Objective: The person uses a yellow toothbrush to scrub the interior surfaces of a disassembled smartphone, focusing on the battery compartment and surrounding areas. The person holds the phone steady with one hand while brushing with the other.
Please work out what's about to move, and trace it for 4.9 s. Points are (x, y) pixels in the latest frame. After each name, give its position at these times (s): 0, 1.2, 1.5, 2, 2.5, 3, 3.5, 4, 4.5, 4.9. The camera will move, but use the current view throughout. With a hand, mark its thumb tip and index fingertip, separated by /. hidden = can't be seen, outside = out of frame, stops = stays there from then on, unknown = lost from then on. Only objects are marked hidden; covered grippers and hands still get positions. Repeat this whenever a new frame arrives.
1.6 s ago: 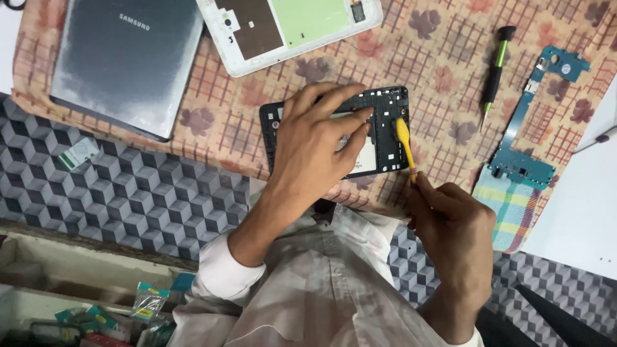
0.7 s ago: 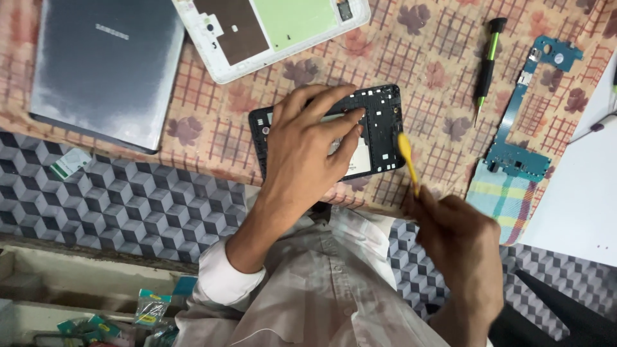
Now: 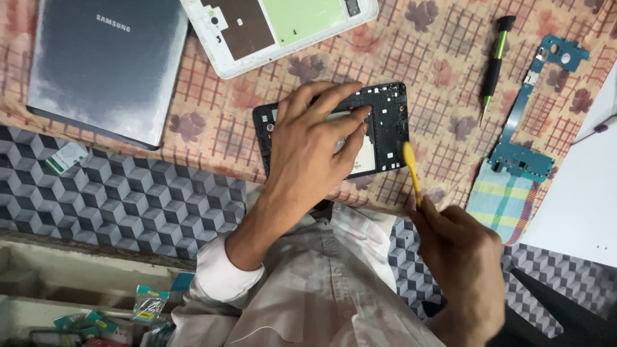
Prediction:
yellow toothbrush: (419, 201) (422, 189) (423, 179) (425, 193) (424, 184) (426, 179) (428, 165) (438, 143) (426, 161) (414, 187)
black phone chassis with battery: (332, 134) (337, 131) (335, 130) (332, 132) (333, 131) (343, 127) (357, 125) (357, 129) (355, 126) (350, 126)
left hand: (360, 130)/(364, 112) (365, 125)/(371, 105) (362, 126)/(368, 108) (361, 127)/(366, 110) (361, 128)/(366, 108) (370, 122)/(374, 103) (375, 120)/(382, 100) (372, 123)/(378, 104) stops
right hand: (414, 211)/(420, 196) (418, 204)/(422, 190) (419, 198)/(422, 183) (425, 202)/(430, 191) (423, 194)/(427, 183) (423, 195)/(425, 178) (431, 185)/(432, 171) (437, 159)/(434, 148) (427, 174)/(427, 163) (414, 203)/(414, 188)

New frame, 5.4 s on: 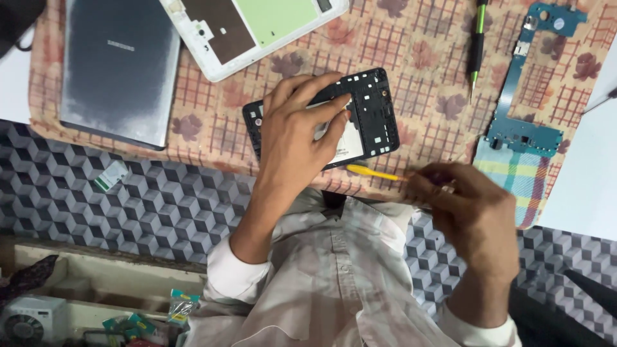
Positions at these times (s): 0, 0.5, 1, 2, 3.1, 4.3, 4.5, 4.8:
yellow toothbrush: (408, 180) (430, 163) (429, 160) (460, 162) (400, 193) (388, 188) (388, 179) (389, 176)
right hand: (427, 193)/(412, 181) (438, 171)/(424, 160) (449, 167)/(432, 157) (476, 166)/(468, 156) (392, 207)/(405, 176) (382, 207)/(391, 174) (382, 202)/(390, 169) (386, 202)/(393, 163)

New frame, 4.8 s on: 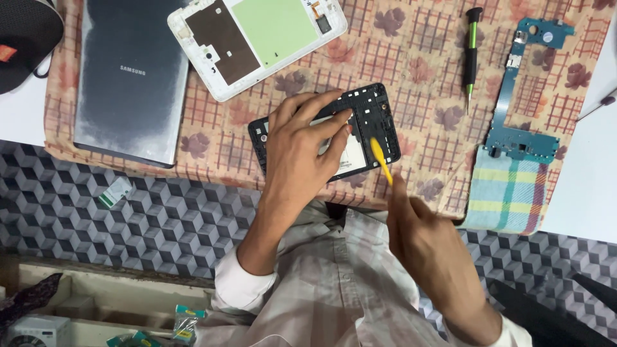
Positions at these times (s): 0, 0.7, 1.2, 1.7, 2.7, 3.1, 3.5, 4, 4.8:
yellow toothbrush: (393, 187) (385, 159) (387, 173) (392, 194) (410, 174) (404, 172) (400, 172) (409, 149) (411, 158)
right hand: (392, 212)/(397, 174) (386, 181)/(389, 147) (391, 193)/(389, 161) (398, 217)/(396, 187) (409, 185)/(408, 181) (409, 191)/(411, 180) (392, 193)/(395, 172) (408, 166)/(409, 137) (402, 166)/(398, 139)

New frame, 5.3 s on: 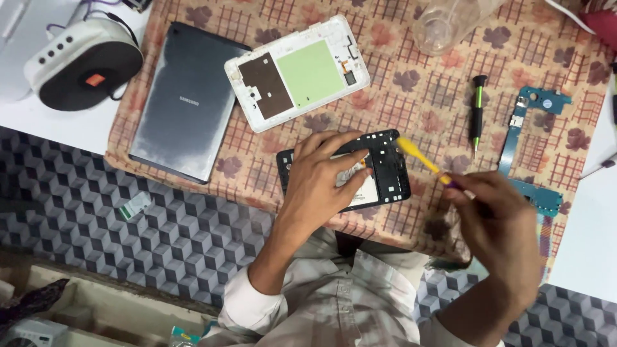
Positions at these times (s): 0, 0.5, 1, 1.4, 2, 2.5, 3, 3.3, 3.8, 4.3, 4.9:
yellow toothbrush: (446, 179) (456, 196) (436, 193) (425, 178) (441, 185) (374, 236) (370, 229) (357, 251) (375, 241) (366, 227) (358, 272)
black phone chassis with battery: (343, 173) (325, 174) stops
left hand: (368, 172)/(366, 152) (347, 215)/(356, 146) (343, 221)/(356, 153) (345, 221)/(354, 155) (344, 218)/(354, 155) (342, 223)/(353, 157) stops
right hand: (451, 194)/(452, 176) (457, 209)/(457, 196) (449, 198)/(445, 185) (450, 186)/(443, 177) (460, 196)/(456, 186) (376, 253)/(375, 227) (376, 250)/(371, 227) (352, 266)/(359, 235) (375, 255)/(382, 212) (365, 238)/(367, 197) (358, 277)/(362, 236)

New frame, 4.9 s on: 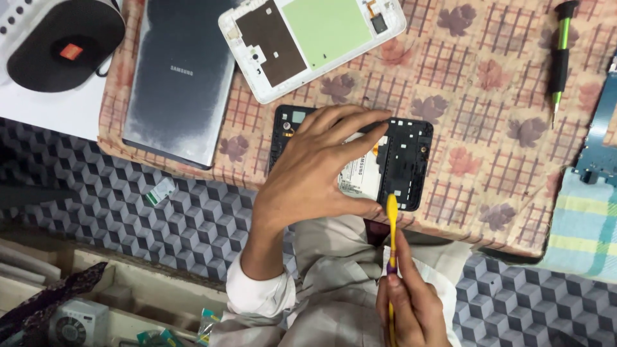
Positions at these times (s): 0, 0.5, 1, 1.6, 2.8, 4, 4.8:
yellow toothbrush: (392, 265) (393, 257) (395, 252) (410, 233) (565, 199) (562, 168) (406, 224)
left hand: (373, 215)/(383, 130) (378, 217)/(385, 131) (373, 214)/(384, 134) (372, 211)/(386, 132) (380, 220)/(384, 133) (406, 187)/(398, 118) (390, 139)/(400, 104)
right hand: (393, 272)/(398, 223) (393, 270)/(399, 221) (396, 266)/(400, 216) (410, 256)/(412, 208) (571, 217)/(585, 171) (539, 179)/(574, 140) (401, 247)/(409, 207)

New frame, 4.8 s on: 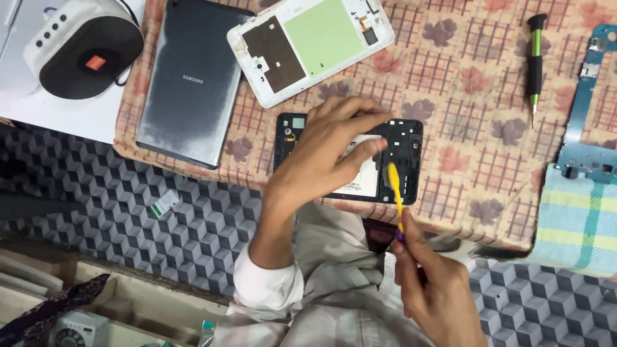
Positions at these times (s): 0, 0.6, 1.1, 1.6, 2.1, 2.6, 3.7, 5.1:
yellow toothbrush: (400, 229) (403, 198) (408, 199) (404, 196) (395, 235) (393, 208) (393, 245) (394, 224)
left hand: (381, 147)/(389, 116) (373, 206)/(375, 144) (371, 147)/(373, 131) (368, 163)/(374, 137) (370, 167)/(376, 139) stops
right hand: (396, 251)/(402, 213) (398, 226)/(403, 185) (407, 224)/(412, 188) (402, 214)/(402, 184) (397, 261)/(401, 222) (391, 234)/(399, 198) (385, 267)/(395, 227) (383, 256)/(400, 218)

